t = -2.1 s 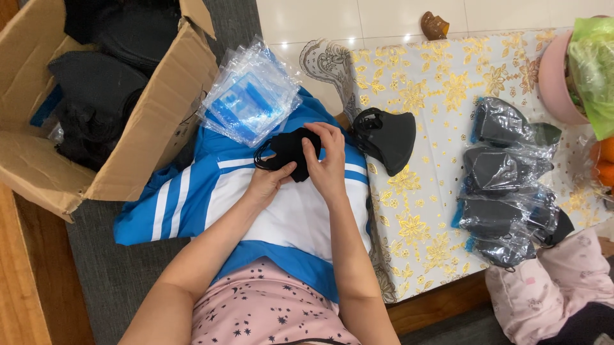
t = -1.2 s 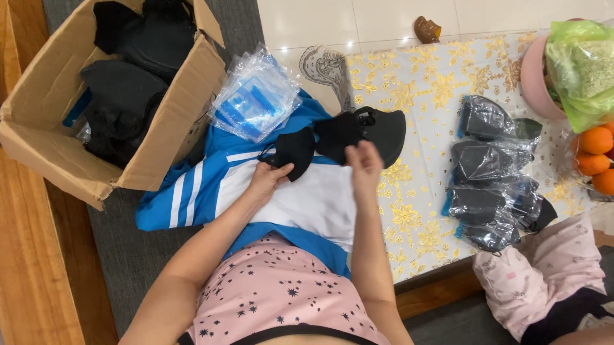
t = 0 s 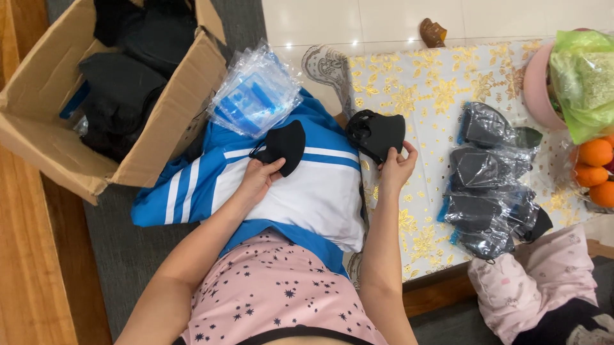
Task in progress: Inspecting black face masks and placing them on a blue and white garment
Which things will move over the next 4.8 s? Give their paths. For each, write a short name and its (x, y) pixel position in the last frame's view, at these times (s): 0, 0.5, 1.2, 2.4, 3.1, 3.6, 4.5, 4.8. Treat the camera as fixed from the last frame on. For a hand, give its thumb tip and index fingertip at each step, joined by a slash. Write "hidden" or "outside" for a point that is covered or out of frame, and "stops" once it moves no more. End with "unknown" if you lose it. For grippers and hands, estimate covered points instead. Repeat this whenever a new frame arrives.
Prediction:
black face mask: (285, 146) (279, 141) (305, 151) (302, 147) (383, 135) (384, 135) (384, 129) (386, 135)
left hand: (288, 159)/(284, 150) (282, 155)/(280, 150) (298, 164)/(292, 159) (300, 166)/(292, 156) (287, 161)/(279, 153) stops
right hand: (393, 150)/(403, 144) (394, 150)/(411, 148) (321, 145)/(327, 127) (321, 157)/(323, 153) (392, 151)/(397, 149) (394, 154)/(402, 151) (399, 145)/(402, 141) (400, 149)/(405, 148)

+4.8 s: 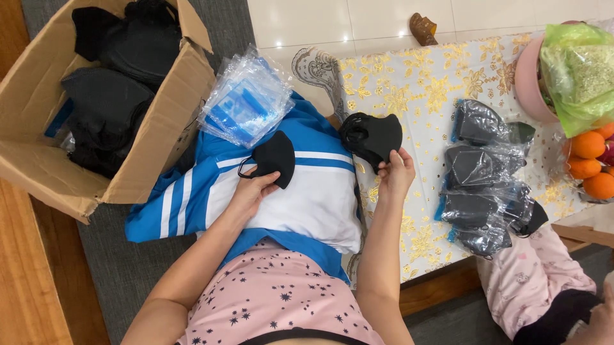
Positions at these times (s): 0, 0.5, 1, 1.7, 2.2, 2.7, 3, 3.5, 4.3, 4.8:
stack of black face masks: (366, 139) (366, 139) (366, 139) (366, 139) (366, 139) (372, 140) (369, 141) (320, 173) (315, 179) (323, 163)
black face mask: (274, 158) (278, 156) (285, 151) (320, 151) (378, 140) (374, 141) (372, 142) hidden hidden hidden
left hand: (282, 173)/(274, 163) (285, 172)/(278, 163) (292, 168)/(283, 161) (295, 193)/(293, 178) (292, 189)/(294, 177) (290, 185)/(294, 177) (294, 179)/(299, 172) (305, 182)/(317, 152) (295, 193)/(326, 166) (301, 175)/(298, 131)
right hand: (393, 152)/(398, 150) (390, 157)/(398, 153) (357, 157)/(358, 152) (330, 158)/(335, 153) (392, 147)/(400, 141) (377, 145)/(402, 146) (371, 147)/(387, 148) (309, 184)/(325, 164) (312, 193)/(321, 173) (328, 180)/(338, 170)

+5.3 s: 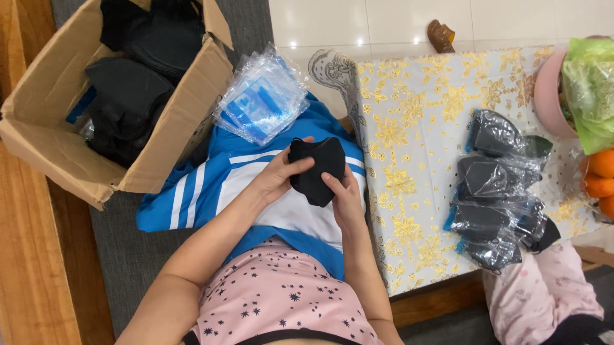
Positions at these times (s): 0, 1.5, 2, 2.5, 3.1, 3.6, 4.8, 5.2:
stack of black face masks: (318, 169) (328, 177) (324, 178) (325, 180) (347, 166) (305, 162) (292, 169) (293, 170)
clear plastic bag with blue strip: hidden (258, 102) (258, 103) (260, 105) (248, 166) (251, 169) (255, 146) (269, 146)
left hand: (313, 164)/(310, 139) (254, 112)/(255, 112) (254, 125)/(252, 120) (249, 112)/(251, 109) (261, 198)/(266, 195) (284, 168)/(265, 164) (275, 165)/(273, 165) (237, 154)/(241, 152)
right hand: (323, 172)/(327, 157) (329, 180)/(334, 171) (323, 180)/(329, 173) (323, 182)/(329, 176) (346, 170)/(356, 163) (303, 173)/(312, 153) (288, 171)/(288, 153) (289, 166)/(291, 156)

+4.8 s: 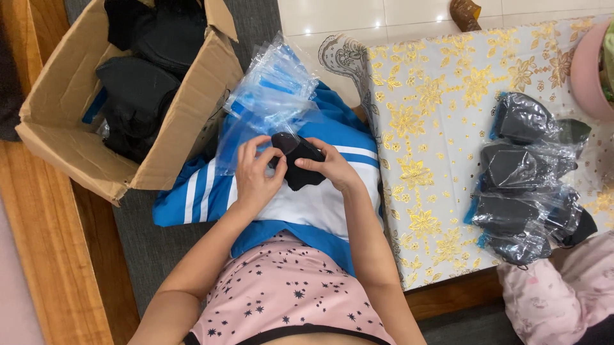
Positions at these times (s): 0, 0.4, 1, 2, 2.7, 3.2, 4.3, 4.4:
stack of black face masks: (299, 161) (300, 163) (337, 181) (339, 167) (331, 168) (317, 161) (321, 141) (316, 150)
clear plastic bag with blue strip: (261, 139) (275, 137) (342, 158) (316, 136) (300, 149) (297, 141) (315, 135) (310, 147)
left hand: (282, 157)/(280, 157) (241, 148)/(245, 145) (274, 157)/(270, 138) (296, 153)/(306, 114) (281, 190)/(308, 157) (315, 162)/(320, 152) (296, 177)/(287, 127) (246, 161)/(273, 118)
right hand: (295, 163)/(296, 144) (297, 158)/(300, 147) (345, 166)/(342, 151) (338, 179)/(349, 149) (344, 166)/(345, 151) (335, 156)/(341, 140) (349, 142)/(355, 123) (341, 144)/(346, 124)

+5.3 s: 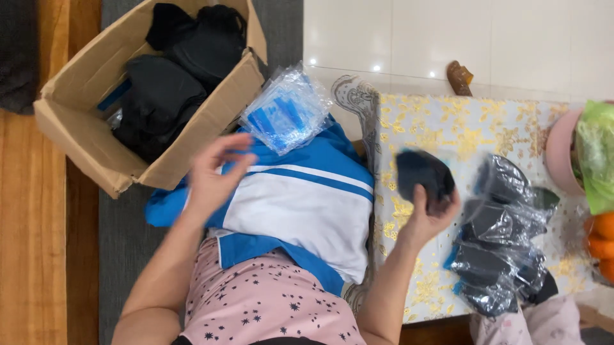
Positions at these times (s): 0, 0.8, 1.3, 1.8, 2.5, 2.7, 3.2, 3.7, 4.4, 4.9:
stack of black face masks: (424, 178) (466, 215) (483, 221) (475, 222) (473, 215) stops
clear plastic bag with blue strip: (424, 176) (468, 215) (485, 221) (477, 222) (477, 216) stops
pile of clear plastic bags: (286, 109) (286, 109) (286, 109) (286, 109) (286, 109) (286, 109) (274, 98) (252, 101) (259, 102) (259, 102)
open cardboard box: (156, 89) (144, 93) (112, 110) stops
blue and white jacket: (286, 198) (286, 198) (286, 198) (286, 198) (281, 200) (280, 196) (280, 199) (275, 199) stops
stack of black face masks: (162, 83) (162, 83) (162, 83) (162, 83) (162, 83) (162, 83) (162, 83) (162, 83) (162, 83) (127, 102)
left hand: (257, 158)/(250, 135) (48, 133)/(32, 98) (29, 168)/(3, 137) (51, 140)/(35, 124) (243, 133)/(237, 129) (239, 130)/(232, 126) (234, 132)/(228, 128) (217, 137)/(214, 133) (228, 169)/(227, 160) (111, 107)/(77, 93)
right hand: (417, 187)/(456, 187) (468, 221)/(485, 226) (485, 225)/(504, 231) (483, 224)/(503, 237) (340, 186)/(352, 171) (310, 166)/(319, 148) (297, 108)/(322, 90) (271, 122)/(287, 98) (327, 186)/(332, 169) (325, 189)/(331, 173)

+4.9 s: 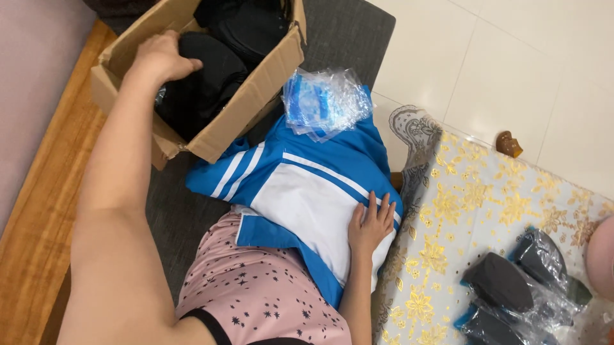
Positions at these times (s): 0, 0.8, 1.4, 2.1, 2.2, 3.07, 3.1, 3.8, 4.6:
stack of black face masks: (211, 65) (200, 46) (365, 198) (461, 225) (454, 222) (347, 185) (346, 184) (346, 175) (346, 174)
left hand: (202, 63)/(177, 42) (201, 52)/(191, 35) (353, 191)/(377, 187) (355, 205)/(372, 192) (356, 206)/(374, 194) (353, 199)/(351, 188) (353, 198)/(351, 187) (356, 189)/(351, 179) (353, 190)/(349, 180)
right hand: (361, 206)/(372, 193) (362, 206)/(372, 193) (355, 201)/(381, 185) (452, 234)/(474, 242) (448, 231)/(462, 234) (358, 205)/(382, 199) (358, 205)/(389, 199) (361, 202)/(386, 189) (363, 199)/(385, 192)

